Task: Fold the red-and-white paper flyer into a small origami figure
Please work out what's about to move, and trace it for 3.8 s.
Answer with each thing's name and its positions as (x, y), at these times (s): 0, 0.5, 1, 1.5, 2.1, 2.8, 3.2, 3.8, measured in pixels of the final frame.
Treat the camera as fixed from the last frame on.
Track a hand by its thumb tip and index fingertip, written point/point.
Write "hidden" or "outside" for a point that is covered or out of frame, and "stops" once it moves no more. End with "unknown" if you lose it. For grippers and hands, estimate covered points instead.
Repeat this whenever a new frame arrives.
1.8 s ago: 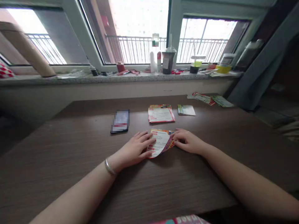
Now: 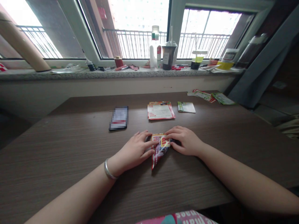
red-and-white paper flyer: (160, 147) (160, 145) (159, 145) (155, 151) (154, 153) (154, 152) stops
left hand: (154, 150)/(160, 142) (152, 147)/(158, 140) (153, 144)/(157, 141) (153, 144)/(149, 138) (153, 143)/(149, 139) (152, 142)/(147, 139) (152, 143)/(148, 142) (151, 138)/(150, 139)
right hand: (171, 144)/(164, 140) (170, 140)/(161, 137) (168, 140)/(161, 135) (165, 149)/(157, 144) (164, 150)/(156, 145) (164, 150)/(156, 144) (164, 150)/(155, 144) (165, 152)/(156, 141)

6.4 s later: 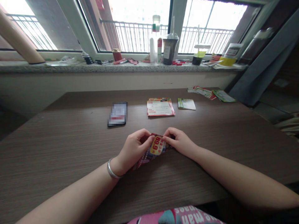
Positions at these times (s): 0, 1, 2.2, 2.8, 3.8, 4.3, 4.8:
red-and-white paper flyer: (154, 148) (151, 147) (148, 146) (151, 143) (153, 146) (153, 147) (152, 144)
left hand: (155, 137)/(152, 142) (151, 133)/(148, 137) (148, 132)/(146, 136) (150, 131)/(148, 134) (152, 134)/(150, 137) (152, 135)/(150, 138) (148, 132)/(147, 135)
right hand: (162, 138)/(165, 141) (163, 138)/(163, 140) (162, 153)/(152, 146) (165, 135)/(164, 136) (161, 140)/(163, 140) (162, 141)/(165, 144) (166, 138)/(168, 140)

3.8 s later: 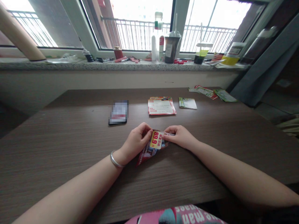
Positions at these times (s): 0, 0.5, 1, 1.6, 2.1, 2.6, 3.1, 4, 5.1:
left hand: (153, 131)/(151, 134) (153, 132)/(150, 135) (149, 129)/(147, 132) (147, 131)/(146, 133) (146, 132)/(145, 134) (146, 131)/(144, 134) (145, 131)/(144, 133) (146, 132)/(145, 134) (148, 132)/(146, 134)
right hand: (161, 137)/(163, 137) (162, 138)/(165, 141) (166, 136)/(168, 138) (165, 135)/(168, 136) (164, 135)/(161, 135) (166, 136)/(161, 137) (170, 138)/(167, 140) (179, 135)/(176, 137) (164, 144)/(159, 142)

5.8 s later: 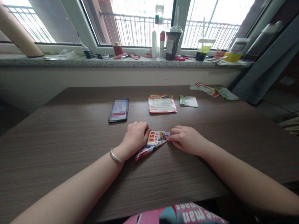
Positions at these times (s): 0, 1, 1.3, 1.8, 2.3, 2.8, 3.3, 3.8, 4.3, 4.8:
red-and-white paper flyer: (153, 140) (153, 140) (153, 137) (155, 139) (160, 138) (156, 139) (153, 141) stops
left hand: (149, 129)/(147, 132) (147, 130)/(146, 133) (147, 127)/(145, 131) (152, 127)/(151, 130) (157, 129)/(156, 132) (155, 128)/(153, 130) (152, 128)/(150, 131) stops
right hand: (172, 141)/(168, 142) (182, 127)/(179, 128) (170, 134)/(165, 127) (164, 134)/(161, 124) (168, 131)/(165, 131) (166, 137)/(162, 129) (164, 139)/(159, 137) (165, 142)/(157, 142) (163, 150)/(156, 149) (162, 151)/(157, 149)

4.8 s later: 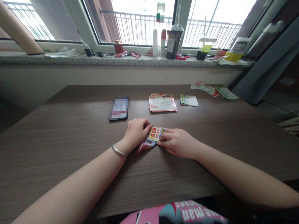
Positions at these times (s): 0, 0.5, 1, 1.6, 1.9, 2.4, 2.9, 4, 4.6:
red-and-white paper flyer: (153, 136) (161, 125) (162, 124) (162, 125) (165, 125) (166, 125) (165, 126) (164, 122) (167, 129)
left hand: (151, 126)/(149, 128) (157, 135)/(163, 133) (159, 139)/(164, 134) (153, 140)/(158, 135) (152, 138)/(159, 131) (142, 136)/(149, 132) unknown
right hand: (164, 148)/(158, 145) (168, 136)/(163, 135) (168, 136)/(164, 135) (169, 135)/(164, 134) (169, 135)/(167, 134) (170, 135)/(167, 134) (170, 136)/(166, 133) (183, 127)/(182, 128) (181, 124)/(179, 123)

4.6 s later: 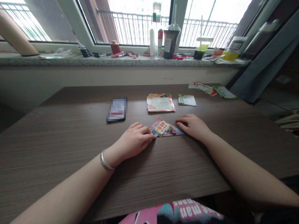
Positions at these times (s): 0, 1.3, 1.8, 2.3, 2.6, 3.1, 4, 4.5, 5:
red-and-white paper flyer: (163, 129) (157, 131) (156, 138) (158, 134) (158, 130) (163, 129) (161, 132) (159, 131) (158, 134)
left hand: (150, 138)/(156, 138) (148, 133)/(150, 118) (150, 129)/(151, 128) (154, 139)/(160, 137) (156, 146)/(157, 140) (155, 145)/(160, 134) (154, 144)/(156, 132) (153, 139)/(152, 132) (152, 139)/(155, 132)
right hand: (178, 123)/(176, 122) (170, 132)/(163, 122) (168, 132)/(159, 125) (165, 136)/(162, 122) (162, 143)/(160, 119) (170, 131)/(168, 121) (170, 147)/(161, 132) (171, 140)/(164, 141) (170, 140)/(165, 144)

